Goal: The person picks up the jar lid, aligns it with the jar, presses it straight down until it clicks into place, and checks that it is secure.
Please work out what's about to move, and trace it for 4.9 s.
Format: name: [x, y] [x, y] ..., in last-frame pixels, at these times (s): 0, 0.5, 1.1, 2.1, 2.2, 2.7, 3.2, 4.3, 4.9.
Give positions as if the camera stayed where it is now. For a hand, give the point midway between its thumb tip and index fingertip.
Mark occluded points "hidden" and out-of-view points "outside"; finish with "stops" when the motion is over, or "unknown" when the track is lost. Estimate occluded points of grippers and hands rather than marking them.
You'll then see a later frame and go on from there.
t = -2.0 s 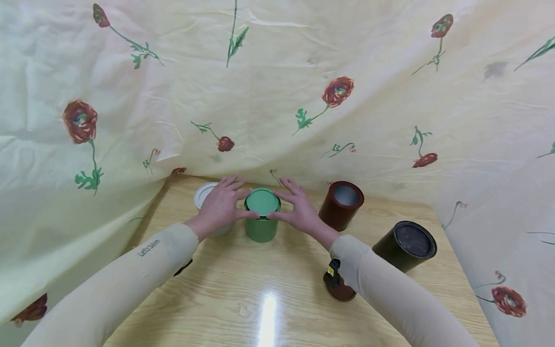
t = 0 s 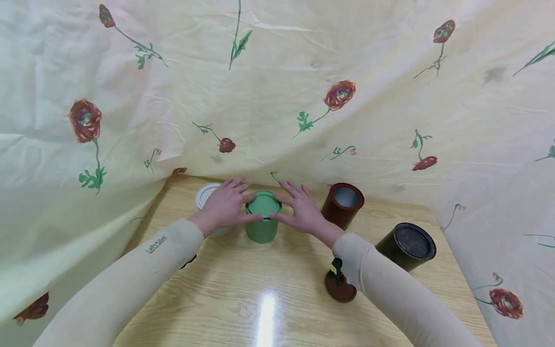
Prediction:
left hand: [268, 207] [268, 205] [269, 205] [269, 206] [269, 206] [272, 201] [293, 209] [329, 251] [331, 265]
right hand: [281, 205] [280, 205] [279, 206] [280, 207] [280, 207] [285, 202] [313, 213] [350, 260] [355, 282]

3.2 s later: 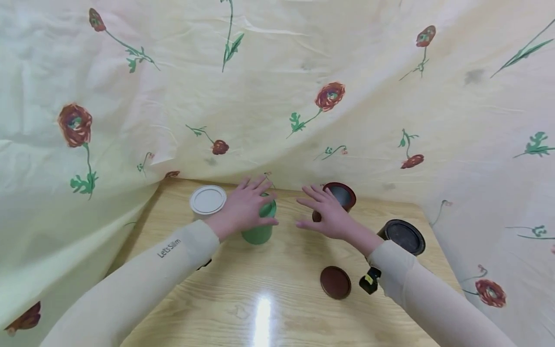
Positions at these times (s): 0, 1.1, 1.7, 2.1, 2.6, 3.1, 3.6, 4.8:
dark red round lid: [336, 282] [336, 282] [336, 282] [336, 282] [336, 282] [336, 282] [334, 279] [330, 264]
left hand: [287, 209] [323, 249] [326, 263] [328, 270] [331, 275] [334, 278] [335, 278] [330, 262]
right hand: [307, 213] [344, 258] [350, 279] [352, 284] [353, 284] [352, 284] [350, 283] [345, 267]

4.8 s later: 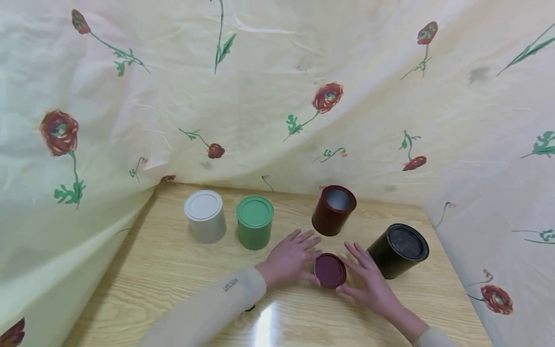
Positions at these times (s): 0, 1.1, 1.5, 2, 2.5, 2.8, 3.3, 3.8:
dark red round lid: [330, 271] [330, 226] [333, 214] [337, 204] [339, 198] stops
left hand: [330, 268] [330, 223] [333, 212] [339, 201] [340, 197] stops
right hand: [345, 274] [349, 228] [353, 216] [358, 205] [358, 200] stops

